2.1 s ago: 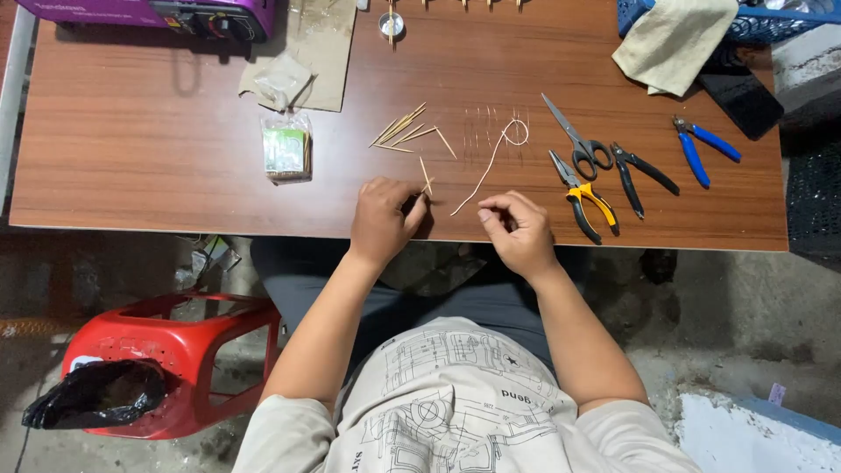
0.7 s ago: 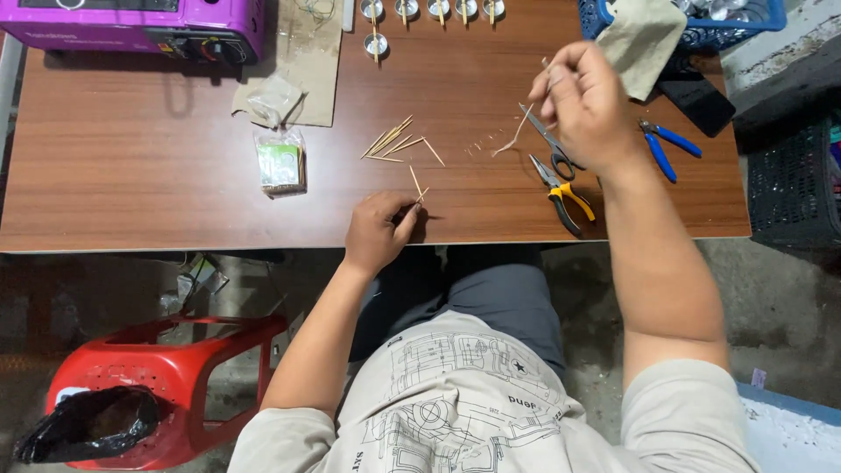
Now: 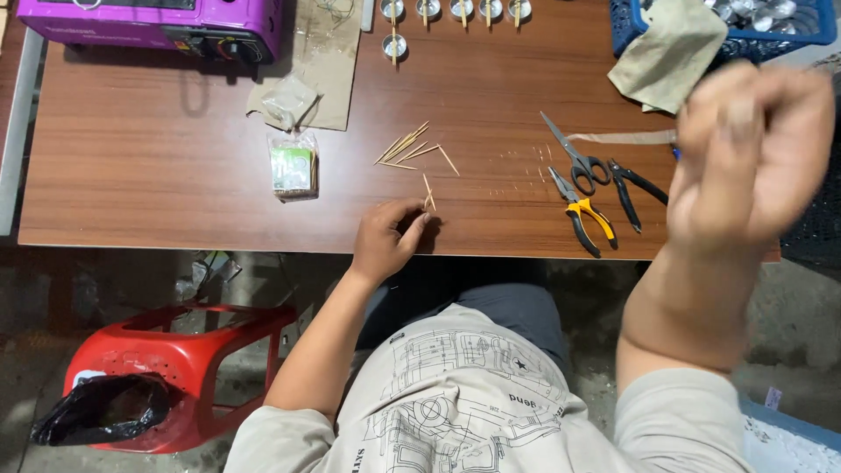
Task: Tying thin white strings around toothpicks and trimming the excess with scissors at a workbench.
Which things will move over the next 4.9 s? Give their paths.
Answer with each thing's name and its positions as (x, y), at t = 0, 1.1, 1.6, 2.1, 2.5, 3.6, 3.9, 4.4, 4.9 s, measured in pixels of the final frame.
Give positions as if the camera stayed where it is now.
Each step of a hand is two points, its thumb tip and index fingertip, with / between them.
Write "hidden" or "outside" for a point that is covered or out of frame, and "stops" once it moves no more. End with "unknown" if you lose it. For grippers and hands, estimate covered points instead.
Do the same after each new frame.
thin white string: (628, 137) (475, 218) (474, 216) (480, 216) (476, 223) (481, 229) (480, 229) (478, 228) (480, 220)
pair of wooden toothpicks: (428, 201) (445, 215) (447, 215) (466, 229) stops
left hand: (426, 217)/(428, 208) (443, 225)/(445, 217) (448, 227)/(450, 220) (464, 238)/(466, 235) (466, 241)/(472, 235) (464, 237)/(468, 229) stops
right hand: (739, 107)/(740, 110) (485, 219)/(474, 213) (473, 218)/(473, 212) (491, 216)/(490, 219) (486, 218)/(479, 221) (486, 227)/(484, 230) (486, 228)/(482, 232) (482, 226)/(476, 226) (477, 225)/(481, 221)

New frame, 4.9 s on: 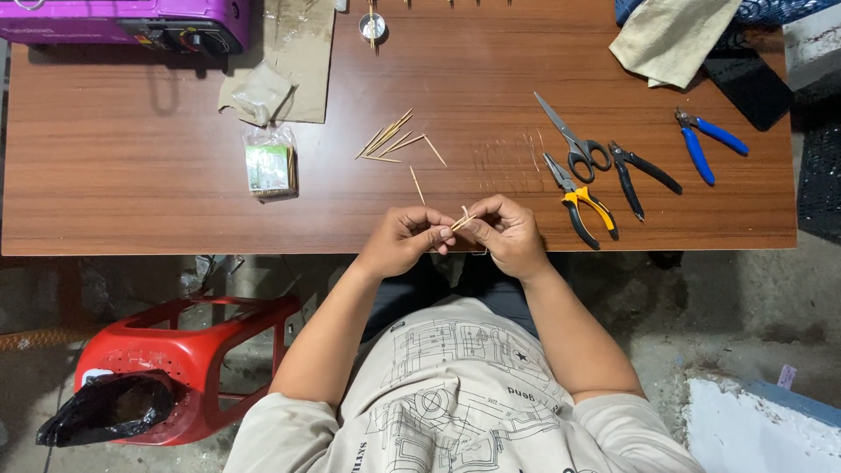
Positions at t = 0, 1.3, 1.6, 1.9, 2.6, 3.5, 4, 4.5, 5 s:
thin white string: (467, 215) (466, 211) (466, 210) (459, 215) (458, 220) (459, 221) (450, 213) (459, 210) (459, 209)
pair of wooden toothpicks: (459, 223) (456, 219) (453, 211) (459, 215) (459, 219) (459, 219) (449, 207) (458, 203) (458, 202)
left hand: (452, 229)/(457, 221) (450, 227)/(451, 220) (445, 221)/(446, 215) (448, 222)/(451, 217) (452, 227)/(452, 219) (456, 226)/(458, 222) (443, 217)/(447, 217) (457, 212)/(461, 209) (455, 212)/(458, 211)
right hand: (464, 220)/(468, 216) (468, 214)/(469, 195) (466, 215)/(469, 202) (462, 217)/(471, 201) (459, 218)/(456, 214) (462, 216)/(455, 214) (460, 217)/(458, 201) (470, 213)/(464, 209) (469, 211)/(462, 210)

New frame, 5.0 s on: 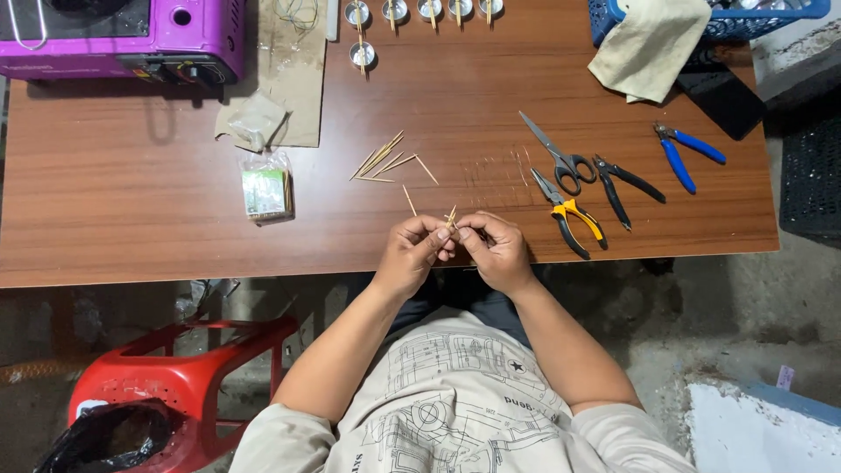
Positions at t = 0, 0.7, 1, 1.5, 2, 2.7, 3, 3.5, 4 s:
thin white string: (452, 226) (434, 216) (428, 215) (431, 217) (429, 215) (431, 222) stops
pair of wooden toothpicks: (451, 219) (436, 211) (428, 211) (432, 212) (425, 209) (432, 215) stops
left hand: (448, 229)/(451, 228) (436, 220)/(439, 218) (425, 215)/(430, 216) (426, 216)/(431, 218) (423, 213)/(429, 218) (425, 219)/(431, 227) stops
right hand: (461, 228)/(455, 227) (437, 216)/(438, 214) (434, 214)/(434, 215) (438, 216)/(438, 218) (440, 214)/(437, 206) (437, 216)/(433, 220) (437, 216)/(431, 218) (443, 218)/(432, 219) (437, 216)/(426, 213)

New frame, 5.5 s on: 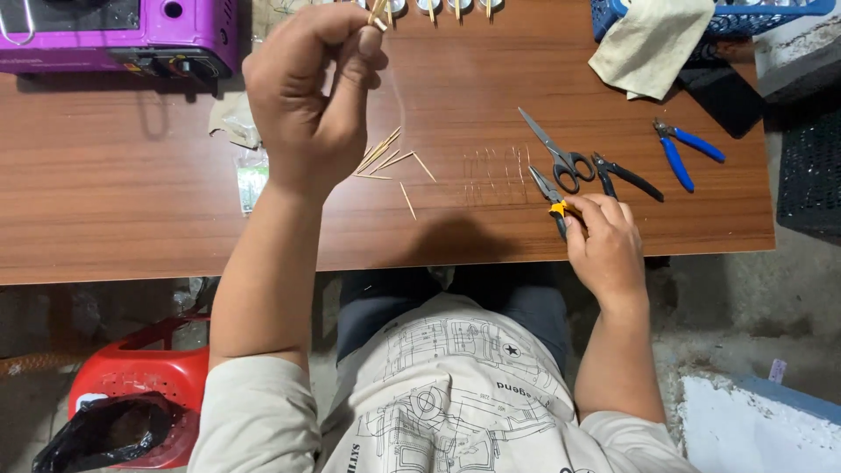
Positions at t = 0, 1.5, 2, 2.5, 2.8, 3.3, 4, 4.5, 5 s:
thin white string: (399, 108) (396, 147) stops
pair of wooden toothpicks: (378, 13) (394, 207) (391, 206) (391, 205) (391, 206) (388, 204) (414, 190) (438, 180) (437, 185)
gray-handled scissors: (557, 154) (445, 255) (438, 254) (435, 253) (436, 252) (435, 257) (474, 263) (476, 253) (472, 249)
left hand: (372, 25)/(382, 32) (394, 215)/(399, 218) (392, 213)/(397, 216) (392, 213)/(396, 217) (392, 213)/(396, 216) (389, 210)/(395, 215) (409, 195)/(413, 198) (434, 184)/(438, 185) (433, 191)/(438, 189)
right hand: (569, 221)/(568, 202) (457, 292)/(438, 264) (447, 280)/(428, 267) (438, 277)/(425, 264) (439, 279)/(429, 265) (436, 292)/(428, 272) (477, 297)/(464, 280) (475, 268)/(463, 266) (470, 265)/(459, 261)

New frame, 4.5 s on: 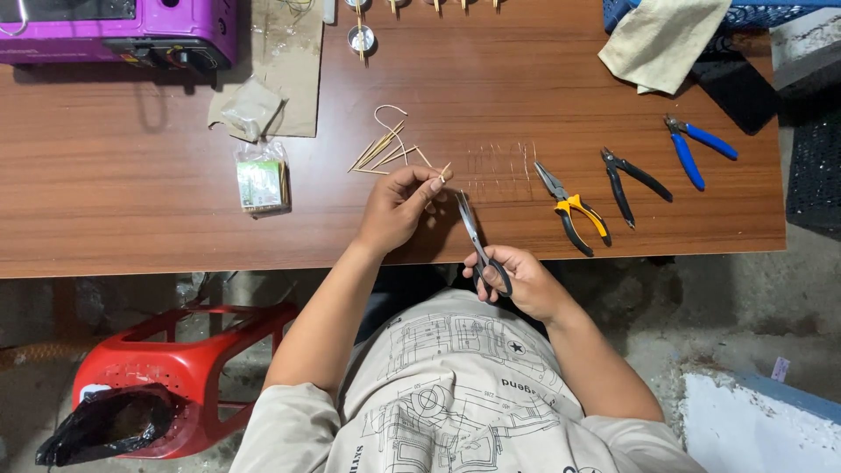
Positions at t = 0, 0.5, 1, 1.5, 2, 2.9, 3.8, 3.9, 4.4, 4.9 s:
pair of wooden toothpicks: (443, 175) (442, 180) (444, 189) (445, 191) (453, 193) (425, 180) (428, 184) (429, 184) (432, 187) (453, 217)
gray-handled scissors: (481, 251) (476, 244) (473, 242) (476, 240) (474, 242) (477, 253) (596, 166) stops
left hand: (439, 179)/(443, 180) (437, 186)/(443, 184) (437, 195)/(443, 192) (438, 196)/(442, 196) (445, 197)/(450, 197) (419, 189)/(425, 185) (426, 193)/(428, 193) (426, 194)/(430, 193) (428, 194)/(432, 191) (449, 225)/(453, 222)
right hand: (480, 266)/(468, 263) (475, 262)/(463, 258) (470, 265)/(461, 261) (471, 259)/(463, 254) (468, 265)/(462, 257) (465, 292)/(468, 254) (605, 190)/(600, 173) (605, 189)/(597, 173) (575, 183)/(572, 172) (463, 232)/(460, 232)

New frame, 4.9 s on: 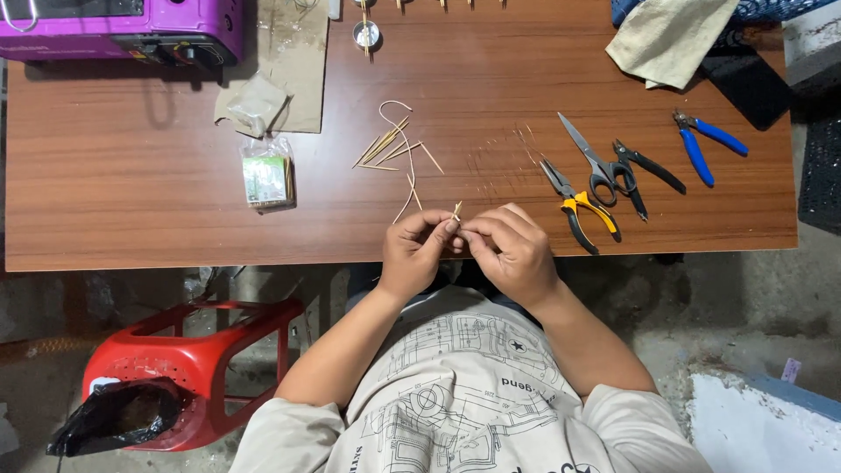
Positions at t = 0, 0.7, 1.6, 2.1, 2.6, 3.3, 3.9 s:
pair of wooden toothpicks: (456, 214) (474, 238) (486, 256) (484, 260) (484, 258) (484, 269) (471, 262)
left hand: (452, 222)/(456, 219) (466, 248)/(471, 246) (478, 268)/(479, 271) (475, 270)/(475, 274) (473, 270)/(479, 271) (473, 278)/(475, 277) (462, 246)/(463, 238)
right hand: (466, 228)/(462, 228) (479, 242)/(489, 244) (482, 262)/(497, 264) (482, 275)/(492, 272) (480, 266)/(491, 261) (480, 266)/(498, 253) (474, 254)/(497, 261)

